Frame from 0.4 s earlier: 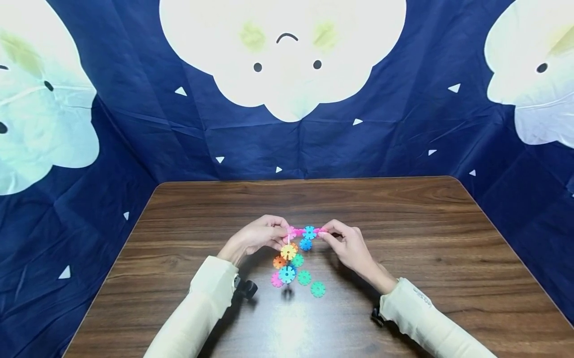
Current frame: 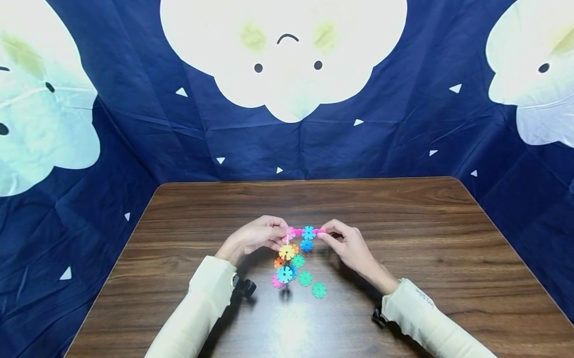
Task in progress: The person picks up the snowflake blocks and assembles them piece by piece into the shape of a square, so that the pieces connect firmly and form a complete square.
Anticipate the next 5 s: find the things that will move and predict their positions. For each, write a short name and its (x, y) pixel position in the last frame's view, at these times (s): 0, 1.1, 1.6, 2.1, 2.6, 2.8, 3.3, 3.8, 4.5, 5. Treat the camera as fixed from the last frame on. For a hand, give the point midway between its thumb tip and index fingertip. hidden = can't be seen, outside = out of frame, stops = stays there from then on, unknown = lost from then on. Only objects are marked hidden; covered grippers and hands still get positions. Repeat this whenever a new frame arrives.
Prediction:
green snowflake block: (319, 290) (319, 290) (318, 291) (319, 287) (325, 252) (327, 239) (329, 236) (328, 237) (326, 235) (325, 229)
right hand: (311, 235) (308, 284) (311, 289) (310, 289) (316, 258) (320, 241) (322, 233) (321, 234) (319, 231) (318, 226)

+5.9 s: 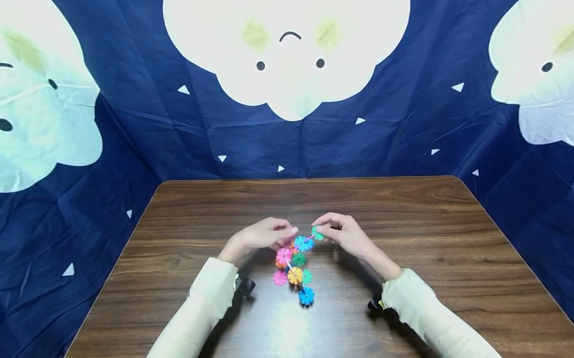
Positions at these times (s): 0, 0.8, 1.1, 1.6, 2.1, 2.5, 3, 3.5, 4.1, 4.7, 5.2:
multicolored snowflake block assembly: (284, 256) (282, 279) (280, 281) (280, 282) (281, 282) (286, 282) (287, 283) (290, 287) (280, 285) (274, 286) (275, 286)
green snowflake block: (317, 233) (304, 241) (299, 243) (298, 244) (294, 242) (297, 242) (297, 242) (298, 243) (289, 242) stops
blue snowflake block: (309, 244) (309, 244) (309, 244) (308, 243) (310, 240) (309, 242) (306, 243) (306, 244) (298, 243) (294, 244) (294, 245)
green snowflake block: (306, 276) (306, 276) (306, 276) (306, 276) (306, 276) (306, 276) (306, 276) (306, 276) (306, 276) (303, 275) (302, 265)
left hand: (288, 237) (291, 243) (285, 243) (285, 244) (283, 244) (286, 243) (286, 244) (286, 245) (278, 244) stops
right hand: (308, 228) (298, 232) (300, 240) (302, 244) (305, 241) (304, 245) (302, 248) (302, 248) (297, 252) (296, 276) (299, 269)

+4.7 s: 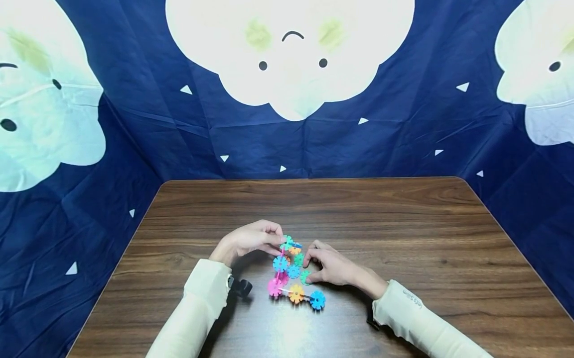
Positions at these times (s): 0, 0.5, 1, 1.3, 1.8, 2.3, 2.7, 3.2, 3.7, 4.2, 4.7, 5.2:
blue snowflake block: (296, 245) (296, 245) (297, 243) (301, 244) (300, 243) (300, 239) (297, 239) (291, 238) stops
green snowflake block: (305, 275) (304, 266) (312, 245) (310, 247) (309, 247) (308, 242) (305, 241) (300, 240) stops
green snowflake block: (300, 260) (300, 260) (300, 260) (300, 260) (300, 260) (300, 260) (300, 260) (300, 260) (300, 260) (306, 257) (309, 242) (310, 237)
right hand: (298, 277) (301, 269) (306, 244) (305, 245) (304, 244) (303, 240) (301, 238) (301, 242) (294, 260) (300, 257) (303, 242) (305, 239)

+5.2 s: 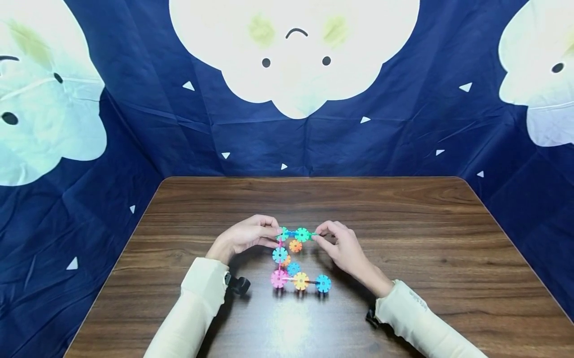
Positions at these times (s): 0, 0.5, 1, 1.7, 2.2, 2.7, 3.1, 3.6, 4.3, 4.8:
multicolored snowflake block assembly: (279, 278) (281, 278) (279, 278) (279, 278) (270, 278) stops
green snowflake block: (283, 234) (285, 233) (286, 233) (285, 234) (276, 233) stops
blue snowflake block: (292, 234) (294, 234) (295, 235) (294, 234) (284, 233) stops
green snowflake block: (302, 235) (303, 235) (304, 236) (303, 235) (294, 234) stops
orange snowflake block: (296, 246) (296, 246) (296, 246) (296, 246) (296, 246) (296, 246) (296, 246) (295, 248) (306, 243) (316, 236)
left hand: (272, 235) (273, 235) (274, 235) (274, 235) (264, 234) stops
right hand: (306, 237) (309, 236) (309, 239) (307, 237) (306, 232) (296, 240) (291, 246) (287, 247) (300, 242) (310, 235)

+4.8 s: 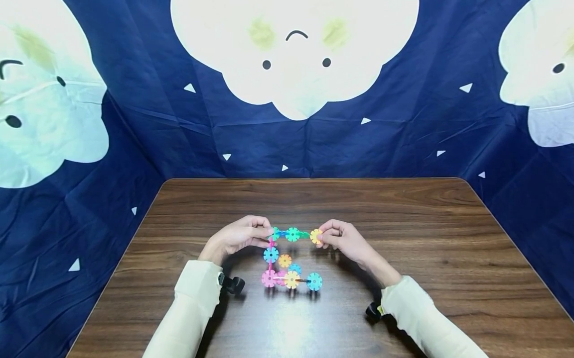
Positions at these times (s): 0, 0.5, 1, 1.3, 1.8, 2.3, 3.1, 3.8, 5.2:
multicolored snowflake block assembly: (269, 278) (271, 279) (272, 280) (272, 280) (272, 279) (272, 278) (273, 282) (293, 297) (311, 314)
green snowflake block: (275, 234) (277, 234) (277, 235) (278, 235) (278, 234) (277, 234) (277, 238) (277, 256) (269, 300)
blue snowflake block: (283, 234) (285, 234) (285, 235) (286, 235) (286, 235) (285, 234) (285, 237) (286, 251) (272, 289)
green snowflake block: (292, 235) (294, 235) (295, 236) (295, 236) (295, 236) (294, 235) (294, 237) (294, 246) (276, 277)
green snowflake block: (305, 235) (306, 235) (305, 237) (306, 237) (305, 238) (305, 237) (305, 237) (302, 241) (281, 266)
orange snowflake block: (317, 237) (316, 237) (315, 239) (316, 239) (315, 239) (314, 239) (313, 237) (309, 236) (285, 257)
left hand: (263, 235) (264, 235) (265, 236) (265, 236) (266, 235) (265, 235) (265, 239) (266, 259) (273, 260)
right hand: (311, 236) (310, 237) (308, 238) (309, 238) (308, 238) (307, 238) (306, 236) (301, 233) (284, 248)

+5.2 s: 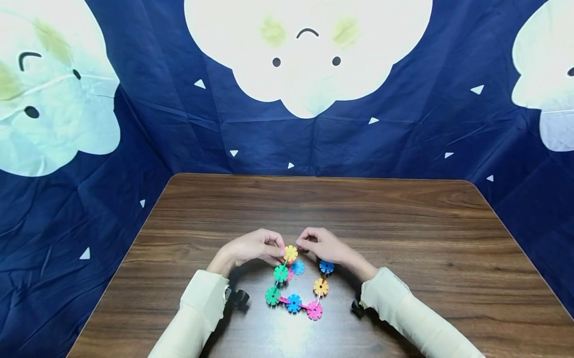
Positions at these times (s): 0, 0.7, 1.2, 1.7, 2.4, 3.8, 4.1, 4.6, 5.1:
multicolored snowflake block assembly: (314, 310) (313, 312) (313, 311) (313, 304) (320, 302) (314, 309) (315, 310) (313, 300) (314, 298)
green snowflake block: (273, 295) (271, 299) (272, 296) (273, 289) (279, 294) (270, 307) (272, 309) (271, 297) (272, 295)
blue snowflake block: (276, 284) (274, 287) (275, 285) (276, 278) (282, 282) (272, 295) (272, 297) (272, 285) (273, 283)
green snowflake block: (281, 273) (279, 276) (279, 273) (280, 267) (284, 270) (273, 282) (273, 284) (273, 272) (274, 271)
green snowflake block: (286, 263) (283, 265) (282, 263) (284, 257) (286, 259) (275, 270) (275, 272) (274, 261) (276, 260)
orange snowflake block: (291, 254) (288, 255) (286, 252) (286, 246) (288, 248) (277, 259) (276, 260) (276, 251) (277, 249)
blue snowflake block: (298, 267) (297, 266) (302, 256) (301, 249) (299, 250) (287, 262) (287, 263) (286, 251) (288, 249)
orange snowflake block: (290, 257) (290, 257) (290, 257) (290, 257) (290, 257) (290, 257) (288, 256) (298, 247) (300, 251)
left hand: (278, 256) (275, 258) (273, 255) (275, 248) (276, 251) (265, 262) (266, 262) (265, 254) (266, 251)
right hand: (289, 245) (291, 268) (294, 258) (293, 250) (291, 253) (283, 256) (284, 259) (293, 246) (296, 250)

